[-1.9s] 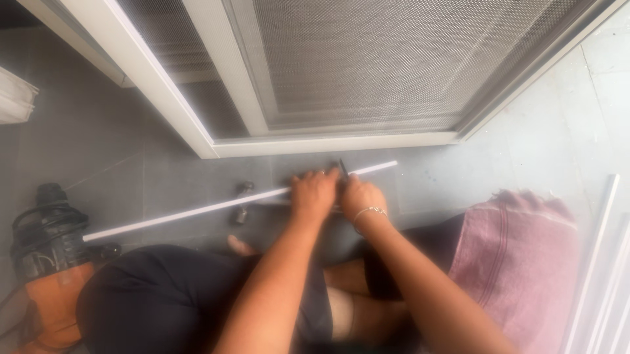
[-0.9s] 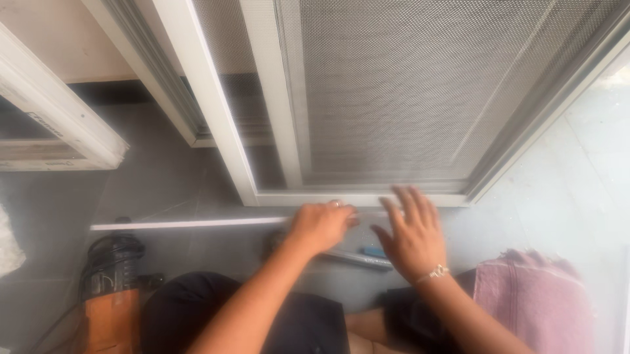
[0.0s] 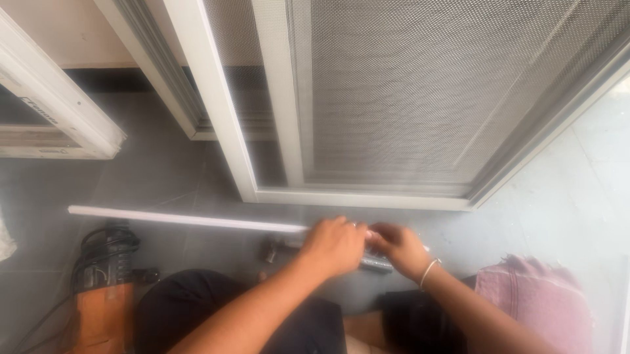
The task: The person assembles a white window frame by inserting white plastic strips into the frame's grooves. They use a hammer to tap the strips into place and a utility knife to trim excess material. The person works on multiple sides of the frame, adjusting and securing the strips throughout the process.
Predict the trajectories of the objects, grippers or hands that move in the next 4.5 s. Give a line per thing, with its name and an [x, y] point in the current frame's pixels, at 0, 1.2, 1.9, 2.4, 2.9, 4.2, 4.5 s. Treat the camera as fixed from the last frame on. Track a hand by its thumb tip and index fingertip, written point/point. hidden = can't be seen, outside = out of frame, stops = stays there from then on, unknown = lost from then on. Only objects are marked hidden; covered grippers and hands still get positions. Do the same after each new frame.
long white plastic strip: [236, 223] [357, 194] [358, 189] [359, 193] [360, 193] [367, 192] [367, 192]
steel hammer: [300, 250] [300, 250] [300, 250] [300, 250] [300, 250] [295, 180] [287, 181]
left hand: [357, 238]/[355, 233] [251, 187]/[229, 186] [244, 195]/[224, 197] [255, 193]/[227, 194] [261, 194]/[232, 194] [268, 190]/[252, 189] [265, 190]/[254, 189]
right hand: [372, 234]/[371, 228] [437, 206]/[417, 208] [427, 196]/[413, 201] [419, 199]/[407, 212] [408, 202]/[396, 210] [311, 195]/[317, 184] [307, 193]/[312, 182]

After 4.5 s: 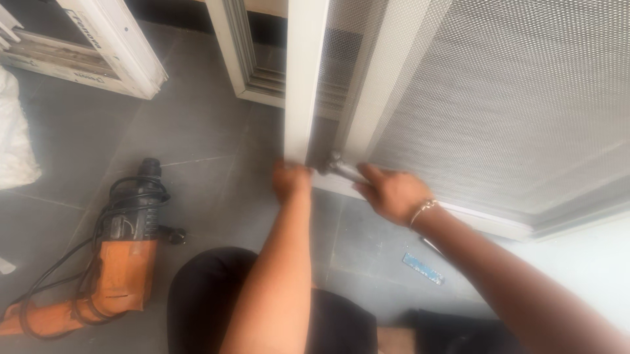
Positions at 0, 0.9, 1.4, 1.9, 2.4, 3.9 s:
steel hammer: [351, 174] [351, 167] [343, 165] [337, 177] [425, 185] [560, 240]
left hand: [303, 168]/[290, 164] [304, 166]/[286, 164] [283, 160]/[284, 163] [286, 161]/[278, 161] [348, 191]/[354, 181] [460, 229]/[471, 215]
right hand: [357, 186]/[363, 174] [356, 182]/[361, 169] [347, 181]/[352, 164] [341, 187]/[346, 174] [423, 199]/[430, 193] [553, 252]/[558, 249]

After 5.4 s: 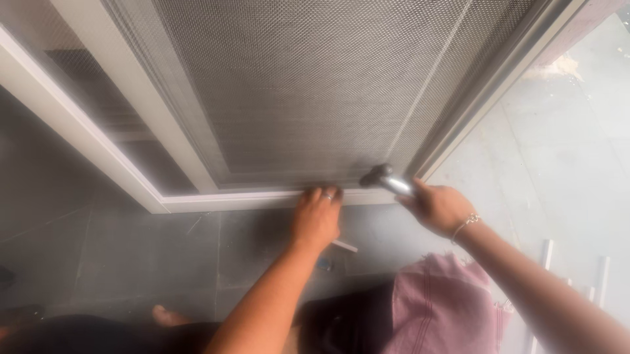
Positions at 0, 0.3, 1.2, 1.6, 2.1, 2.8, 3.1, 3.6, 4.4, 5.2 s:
steel hammer: [398, 186] [396, 211] [405, 231] [417, 235] stops
blue utility knife blade: [324, 264] [324, 264] [324, 264] [324, 264] [324, 264] [317, 259] [313, 257] [346, 206] [369, 193] [366, 193]
left hand: [331, 217]/[338, 191] [321, 210]/[331, 192] [273, 205]/[268, 195] [231, 207]/[225, 208] [239, 197]/[236, 204] [289, 223]/[281, 232] [242, 230]/[212, 204] [290, 226]/[286, 207] [331, 225]/[335, 202] [331, 228]/[334, 203]
right hand: [399, 199]/[405, 183] [396, 225]/[404, 213] [377, 237]/[386, 236] [308, 238]/[315, 231] [295, 223]/[296, 212] [284, 217]/[284, 210] [324, 259]/[329, 254] [350, 210]/[361, 216] [370, 194]/[371, 195] [368, 196]/[371, 196]

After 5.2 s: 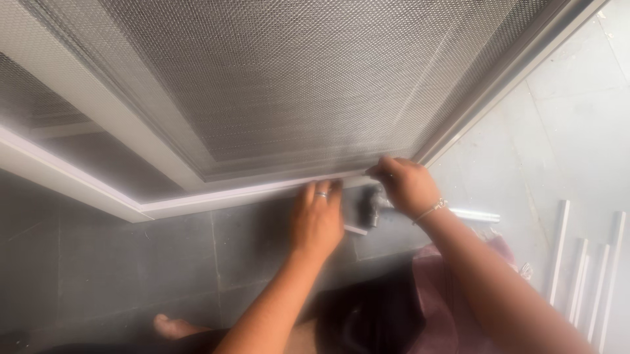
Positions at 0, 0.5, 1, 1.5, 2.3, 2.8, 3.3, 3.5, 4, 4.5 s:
blue utility knife blade: [374, 172] [389, 169] [366, 184] [328, 206] [321, 187] [318, 184] [317, 184] [316, 187] [315, 186] [339, 181]
left hand: [335, 210]/[337, 183] [334, 207]/[336, 180] [324, 217]/[321, 189] [281, 207]/[275, 188] [288, 200]/[283, 184] [290, 202]/[295, 184] [291, 203]/[294, 183] [299, 201]/[295, 181] [305, 197]/[309, 179] [306, 189]/[310, 179]
right hand: [374, 172]/[377, 172] [383, 165]/[388, 167] [363, 187]/[364, 184] [334, 205]/[339, 194] [331, 191]/[338, 186] [321, 203]/[334, 193] [326, 197]/[330, 192] [327, 198]/[330, 192] [322, 203]/[328, 193] [344, 186]/[351, 190]

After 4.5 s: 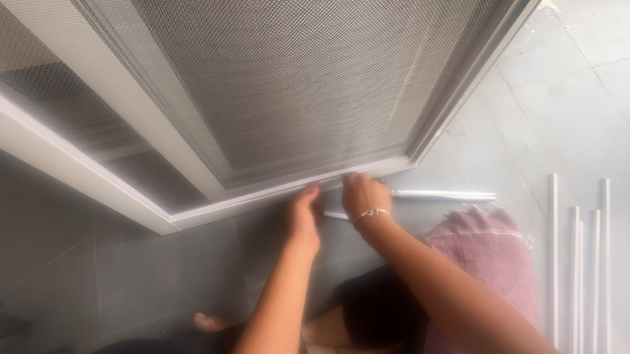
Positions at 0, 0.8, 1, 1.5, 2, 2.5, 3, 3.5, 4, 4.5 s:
blue utility knife blade: [345, 178] [348, 182] [345, 182] [341, 183] [342, 182] [342, 181] [396, 161] [388, 166] [397, 172] [397, 174]
left hand: [315, 190]/[317, 181] [333, 184]/[340, 179] [330, 182]/[339, 182] [327, 183]/[335, 183] [328, 181]/[337, 181] [327, 178]/[333, 184] [342, 178]/[333, 182] [340, 175]/[333, 177] [335, 179]/[329, 177] [335, 175]/[330, 174]
right hand: [349, 184]/[356, 187] [347, 191]/[352, 191] [345, 182]/[341, 190] [342, 180]/[337, 188] [339, 180]/[340, 185] [341, 186]/[337, 189] [400, 155]/[391, 151] [400, 165]/[396, 160] [400, 161]/[399, 153] [395, 174]/[390, 167]

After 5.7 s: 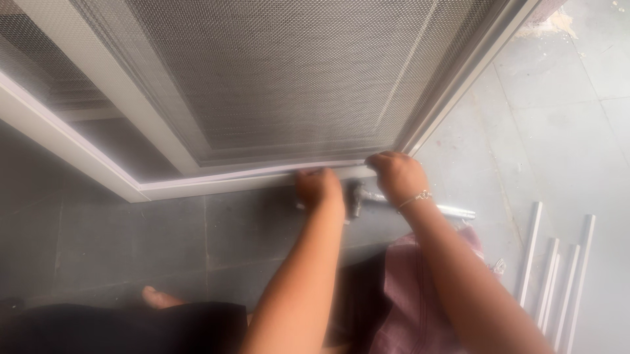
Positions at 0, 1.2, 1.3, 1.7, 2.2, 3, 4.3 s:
blue utility knife blade: [370, 163] [353, 158] [355, 159] [350, 163] [341, 158] [377, 162] [373, 165]
right hand: [381, 165]/[369, 162] [363, 162]/[351, 159] [361, 161]/[351, 158] [355, 161]/[348, 161] [347, 161]/[338, 159] [387, 160]/[377, 161] [386, 170]/[371, 165]

